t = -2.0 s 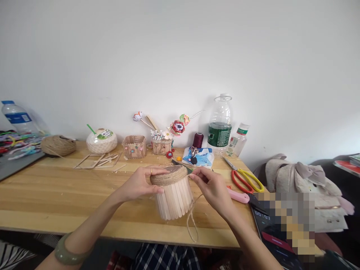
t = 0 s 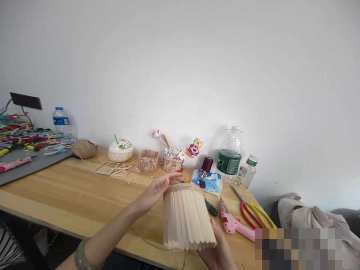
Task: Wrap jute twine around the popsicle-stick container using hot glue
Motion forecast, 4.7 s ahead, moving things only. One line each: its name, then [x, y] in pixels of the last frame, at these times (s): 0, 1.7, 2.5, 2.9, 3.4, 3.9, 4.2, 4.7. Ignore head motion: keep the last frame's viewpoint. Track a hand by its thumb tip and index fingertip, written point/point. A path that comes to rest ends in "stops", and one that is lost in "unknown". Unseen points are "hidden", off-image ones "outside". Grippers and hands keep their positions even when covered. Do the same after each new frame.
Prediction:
popsicle-stick container: [187, 218] [151, 197] [154, 189] [164, 201] [164, 223] [160, 219] [158, 221] [152, 219]
jute twine strand: [155, 245] outside [149, 266] outside outside outside outside outside
left hand: [170, 177]/[182, 176] [134, 173]/[138, 173] [152, 196]/[153, 193] [157, 206]/[158, 200] [168, 238]/[172, 217] [170, 242]/[171, 222] [169, 244]/[169, 230] [154, 229]/[156, 212]
right hand: [206, 217]/[193, 214] outside [176, 261]/outside [183, 246]/[186, 227] [179, 256]/[184, 223] [181, 251]/[186, 249] [184, 245]/[183, 255] [173, 266]/[174, 237]

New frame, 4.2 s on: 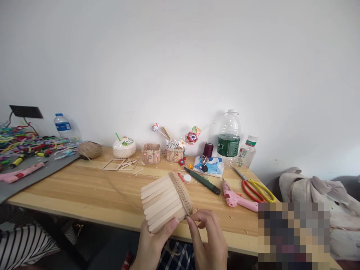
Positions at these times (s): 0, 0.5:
jute twine strand: [169, 246] [164, 236]
left hand: [176, 216]/[176, 207] [162, 205]/[162, 193]
right hand: [190, 216]/[190, 224] [181, 232]/[182, 212]

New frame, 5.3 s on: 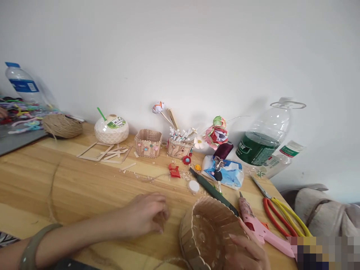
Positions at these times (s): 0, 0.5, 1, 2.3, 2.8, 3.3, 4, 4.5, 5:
popsicle-stick container: hidden hidden hidden [214, 241] [214, 239] [216, 230] [208, 215] [196, 179] [198, 177]
left hand: [161, 229]/[165, 222] [165, 221]/[162, 225] [164, 219]/[163, 222] [140, 206]/[139, 216] [193, 200]/[198, 185] [202, 208]/[218, 202] [201, 187]/[211, 185] [185, 154]/[192, 150] [196, 172]/[182, 151]

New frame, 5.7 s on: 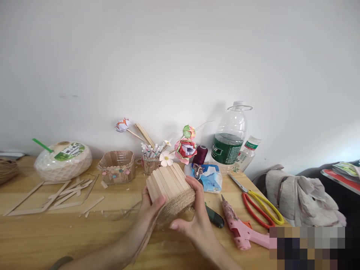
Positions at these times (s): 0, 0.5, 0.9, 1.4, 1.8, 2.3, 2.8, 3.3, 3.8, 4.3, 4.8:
popsicle-stick container: [170, 193] [173, 194] [176, 208] [176, 217] [177, 206] [169, 230] [162, 247] stops
left hand: [163, 190]/[155, 178] [167, 192]/[159, 184] [172, 206]/[175, 203] [171, 221]/[181, 209] unknown
right hand: [170, 225]/[186, 180] [188, 191]/[189, 180] [197, 183]/[185, 179] [197, 188]/[182, 183] [205, 179]/[195, 182] [214, 178]/[207, 189] [232, 260]/[225, 247] outside [173, 267]/[168, 266] outside outside

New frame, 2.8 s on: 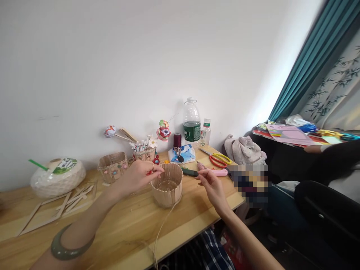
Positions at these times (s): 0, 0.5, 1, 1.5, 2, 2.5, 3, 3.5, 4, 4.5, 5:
popsicle-stick container: [167, 185] [167, 185] [167, 185] [167, 185] [167, 185] [167, 185] [167, 185] [167, 185] [168, 185] [181, 171] [170, 172]
left hand: [159, 171]/[164, 174] [166, 177]/[168, 186] [167, 173]/[170, 180] [166, 170]/[169, 175] [167, 171]/[168, 176] [166, 176]/[166, 174] [162, 175]/[166, 175] [162, 179]/[165, 177] [168, 203]/[177, 187] [176, 184]/[179, 176] [174, 187]/[179, 169]
right hand: [199, 174]/[198, 175] [169, 179]/[163, 181] [171, 176]/[169, 180] [169, 175]/[162, 176] [176, 173]/[172, 182] [164, 173]/[163, 180] [168, 176]/[159, 176] [166, 176]/[167, 185] [179, 179]/[185, 193] [185, 200]/[189, 196] [176, 196]/[188, 188]

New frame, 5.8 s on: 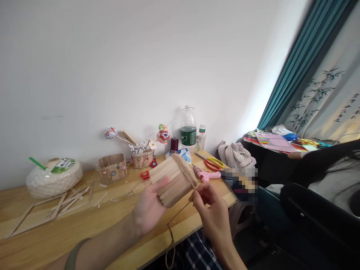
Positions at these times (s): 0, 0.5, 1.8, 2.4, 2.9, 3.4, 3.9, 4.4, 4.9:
popsicle-stick container: [173, 180] [177, 201] [173, 206] [173, 203] [177, 203] stops
jute twine strand: [172, 221] [168, 234] [168, 234] [168, 234] [169, 236] [169, 236] stops
pink hot glue gun: [206, 175] [206, 175] [214, 158] [244, 140] [226, 159] [205, 182] [204, 184] stops
left hand: [170, 176]/[177, 171] [175, 176]/[177, 194] [180, 201]/[180, 178] [179, 198]/[177, 174] [184, 200]/[183, 189] [182, 200]/[176, 187] stops
right hand: [196, 190]/[197, 193] [192, 185]/[186, 180] [217, 161]/[217, 160] [237, 135]/[233, 135] unknown

